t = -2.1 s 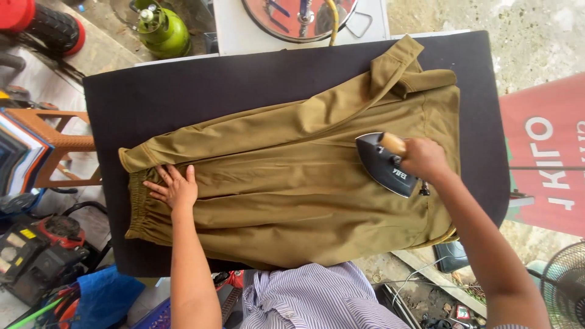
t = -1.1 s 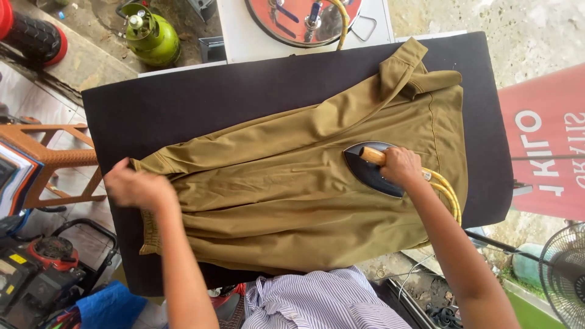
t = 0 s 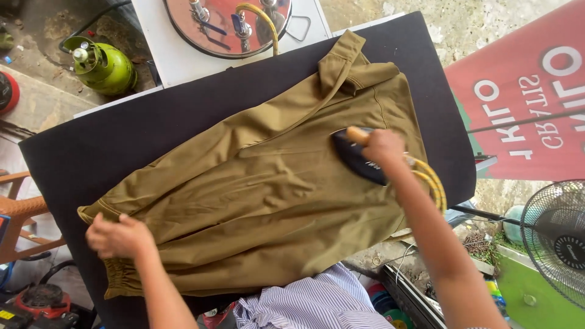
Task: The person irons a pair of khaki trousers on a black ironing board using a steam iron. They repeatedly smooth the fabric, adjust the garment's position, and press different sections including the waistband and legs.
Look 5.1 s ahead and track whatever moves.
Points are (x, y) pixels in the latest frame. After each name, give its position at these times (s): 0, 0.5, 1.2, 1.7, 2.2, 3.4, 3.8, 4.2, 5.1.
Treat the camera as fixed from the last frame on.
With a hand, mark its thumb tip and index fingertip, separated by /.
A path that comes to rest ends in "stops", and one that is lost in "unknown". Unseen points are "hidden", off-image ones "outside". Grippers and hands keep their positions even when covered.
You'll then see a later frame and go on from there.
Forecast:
black steam iron with wooden handle: (363, 154) (404, 137) (356, 152) (254, 189) (175, 218) (181, 218) (174, 224) (244, 202) (353, 156)
khaki garment: (261, 192) (261, 196) (263, 192) (273, 191) (280, 186) (278, 182) (274, 183) (278, 181) (264, 190)
left hand: (120, 216)/(102, 218) (104, 232)/(99, 245) (97, 236)/(99, 238) (86, 229)/(89, 235) (90, 234)/(93, 240) (90, 236)/(94, 240) (90, 236)/(94, 239) (96, 233)/(98, 235) (97, 239)/(97, 242)
right hand: (369, 150)/(374, 146) (418, 126)/(424, 124) (369, 150)/(369, 147) (255, 193)/(256, 188) (161, 233)/(163, 228) (171, 229)/(174, 223) (165, 236)/(167, 231) (242, 208)/(246, 201) (357, 149)/(358, 144)

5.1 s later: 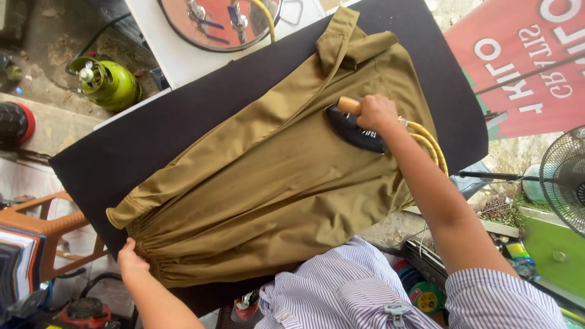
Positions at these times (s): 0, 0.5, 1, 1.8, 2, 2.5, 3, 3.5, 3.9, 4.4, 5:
black steam iron with wooden handle: (361, 125) (324, 140) (412, 117) (440, 152) (449, 150) (453, 163) (443, 167) (429, 169) (440, 181) (432, 192) (420, 168)
khaki garment: (279, 174) (281, 173) (270, 176) (273, 175) (273, 175) (273, 174) (272, 175) (293, 184) stops
left hand: (130, 236)/(130, 240) (129, 236)/(130, 236) (133, 235)/(132, 238) (131, 233)/(130, 235) (130, 233)/(129, 236) (130, 232)/(130, 239) (130, 230)/(127, 242) (220, 237)/(214, 231) (241, 236)/(234, 229) stops
right hand: (364, 117)/(365, 113) (321, 137)/(323, 132) (431, 116)/(434, 109) (458, 152)/(452, 147) (468, 157)/(465, 142) (477, 173)/(468, 164) (467, 175)/(458, 168) (452, 181)/(446, 167) (459, 186)/(462, 186) (450, 190)/(450, 192) (443, 178)/(444, 167)

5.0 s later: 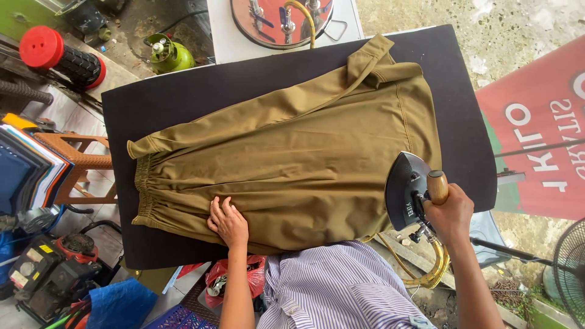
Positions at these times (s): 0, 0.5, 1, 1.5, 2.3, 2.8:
black steam iron with wooden handle: (411, 192) (392, 194) (378, 166) (381, 160) (371, 163) (369, 164)
left hand: (231, 205)/(229, 198) (231, 206)/(229, 198) (289, 203)/(293, 201) (382, 216)/(386, 222) (369, 203)/(385, 220) (367, 206)/(382, 220)
right hand: (431, 206)/(435, 196) (411, 204)/(407, 193) (397, 172)/(393, 168) (400, 168)/(398, 162) (389, 180)/(390, 173) (386, 181)/(388, 176)

